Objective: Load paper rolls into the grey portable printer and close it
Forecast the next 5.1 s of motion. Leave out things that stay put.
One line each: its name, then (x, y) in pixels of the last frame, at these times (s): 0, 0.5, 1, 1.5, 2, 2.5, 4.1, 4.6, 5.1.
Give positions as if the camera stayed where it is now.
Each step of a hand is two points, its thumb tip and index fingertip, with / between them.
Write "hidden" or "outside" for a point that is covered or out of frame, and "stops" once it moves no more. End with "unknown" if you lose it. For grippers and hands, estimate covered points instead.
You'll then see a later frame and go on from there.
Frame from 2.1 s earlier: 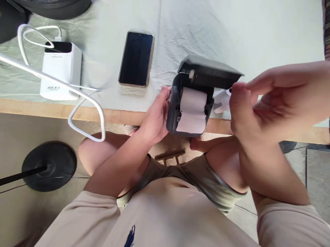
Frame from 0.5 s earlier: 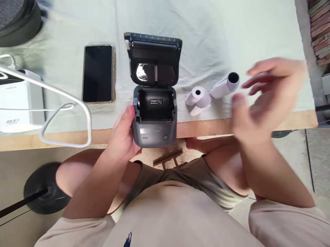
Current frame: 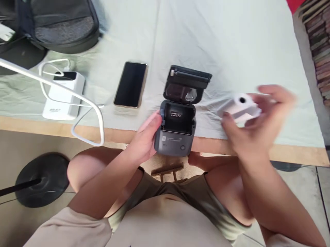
grey portable printer: hidden (172, 129) (175, 124) (174, 127) (175, 129) (178, 126) (176, 124) (177, 123) (175, 125)
white paper roll with wide black core: (238, 112) (238, 112) (238, 112) (238, 112) (238, 112) hidden (238, 114) (244, 103) (198, 122)
white paper roll with narrow core: (238, 108) (185, 127) (179, 130) (176, 145) (176, 145) (179, 127) (204, 120) stops
right hand: (216, 118)/(235, 93) (182, 127)/(176, 130) (199, 116)/(208, 83) (177, 128)/(178, 101) (186, 132)/(183, 105) (197, 120)/(198, 124) (228, 118)/(236, 103) (232, 107)/(245, 88) (194, 132)/(186, 108)

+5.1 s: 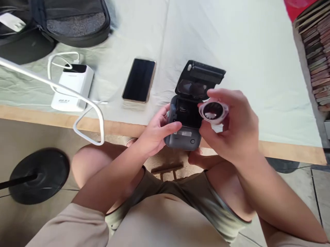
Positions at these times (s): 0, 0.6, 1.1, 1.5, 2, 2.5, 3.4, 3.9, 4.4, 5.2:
grey portable printer: (186, 118) (183, 119) (181, 120) (178, 124) (181, 123) (186, 120) stops
white paper roll with wide black core: (213, 112) (184, 124) (181, 135) (173, 143) (177, 139) (187, 121) (252, 95) (239, 105) stops
white paper roll with narrow core: (213, 115) (213, 115) (213, 115) (213, 115) (213, 115) (213, 115) (213, 115) (213, 113) (228, 105) (185, 125)
left hand: (185, 122)/(180, 107) (181, 117)/(178, 108) (186, 133)/(176, 109) (175, 118)/(179, 110) (162, 103)/(172, 108) (173, 105)/(180, 110) (171, 107)/(178, 112) (168, 105)/(179, 108) (176, 105)/(186, 108) (184, 125)/(179, 112)
right hand: (205, 124)/(204, 98) (194, 134)/(189, 138) (224, 96)/(221, 68) (176, 121)/(171, 105) (188, 127)/(178, 106) (199, 110)/(193, 113) (246, 98)/(250, 91) (205, 118)/(206, 108) (215, 115)/(222, 90) (208, 123)/(203, 120)

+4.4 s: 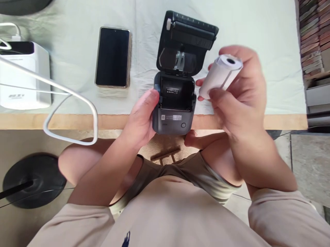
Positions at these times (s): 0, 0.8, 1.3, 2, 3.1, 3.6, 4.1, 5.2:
grey portable printer: (175, 99) (173, 100) (175, 103) (175, 106) (177, 105) stops
white paper roll with wide black core: (232, 77) (232, 77) (232, 77) (232, 77) (232, 77) (232, 77) (221, 73) (276, 70)
white paper roll with narrow core: (221, 77) (166, 112) (173, 127) (170, 130) (279, 75) (207, 95) (210, 96) (210, 96)
left hand: (161, 86)/(173, 89) (173, 108)/(166, 95) (175, 118)/(165, 85) (156, 83)/(163, 92) (169, 96)/(173, 95) (166, 94)/(172, 94) (170, 92)/(172, 95) (172, 93)/(173, 93)
right hand: (206, 93)/(212, 59) (199, 102)/(193, 99) (191, 95)/(189, 68) (176, 123)/(176, 79) (244, 99)/(277, 56) (198, 107)/(207, 89) (211, 86)/(218, 68) (243, 95)/(282, 32)

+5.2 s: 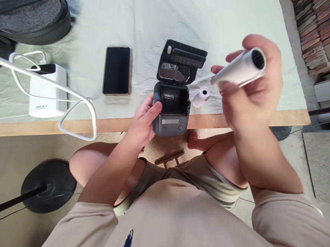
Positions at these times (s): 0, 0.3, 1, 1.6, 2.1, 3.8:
grey portable printer: (172, 105) (172, 105) (171, 107) (169, 115) (180, 112) (168, 124)
white paper roll with wide black core: (240, 71) (176, 98) (170, 121) (162, 142) (181, 133) (158, 132)
black smartphone: (117, 70) (117, 70) (117, 70) (117, 70) (117, 70) (132, 94)
left hand: (164, 96)/(168, 97) (164, 97)/(167, 96) (171, 118)/(163, 96) (161, 118)/(164, 100) (148, 88)/(151, 98) (131, 103)/(116, 81)
right hand: (224, 93)/(246, 40) (181, 102)/(172, 99) (199, 100)/(214, 34) (169, 127)/(169, 92) (180, 116)/(174, 95) (169, 149)/(160, 100)

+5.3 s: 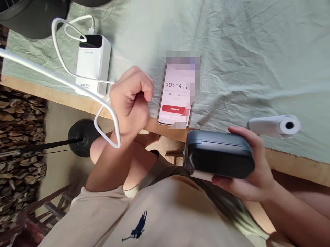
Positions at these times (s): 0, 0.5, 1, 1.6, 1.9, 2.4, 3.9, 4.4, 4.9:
grey portable printer: (219, 155) (216, 158) (218, 154) (220, 156) (220, 154) (218, 154) (216, 156) (216, 155) (213, 152)
black smartphone: (177, 93) (177, 93) (177, 93) (177, 93) (177, 93) (179, 92) (177, 93) (193, 81) (190, 76)
left hand: (155, 93)/(150, 100) (167, 86)/(163, 101) (174, 90)/(175, 78) (178, 72)/(176, 69) (165, 86)/(164, 71) (177, 95)/(176, 67) (170, 93)/(171, 73) (192, 100)/(190, 58) (186, 95)/(184, 55)
right hand: (207, 176)/(223, 122) (204, 174)/(222, 133) (206, 168)/(222, 130) (208, 170)/(223, 133) (208, 167)/(223, 130) (208, 167)/(224, 131) (206, 169)/(223, 127) (203, 170)/(220, 133) (205, 166)/(219, 130)

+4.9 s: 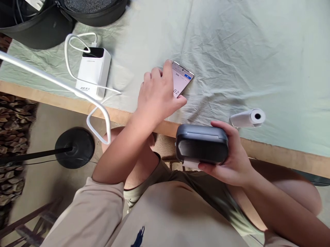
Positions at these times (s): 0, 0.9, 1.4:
black smartphone: (178, 82) (165, 90) (165, 91)
left hand: (177, 98)/(174, 65) (161, 93)/(161, 66) (158, 95)/(158, 74)

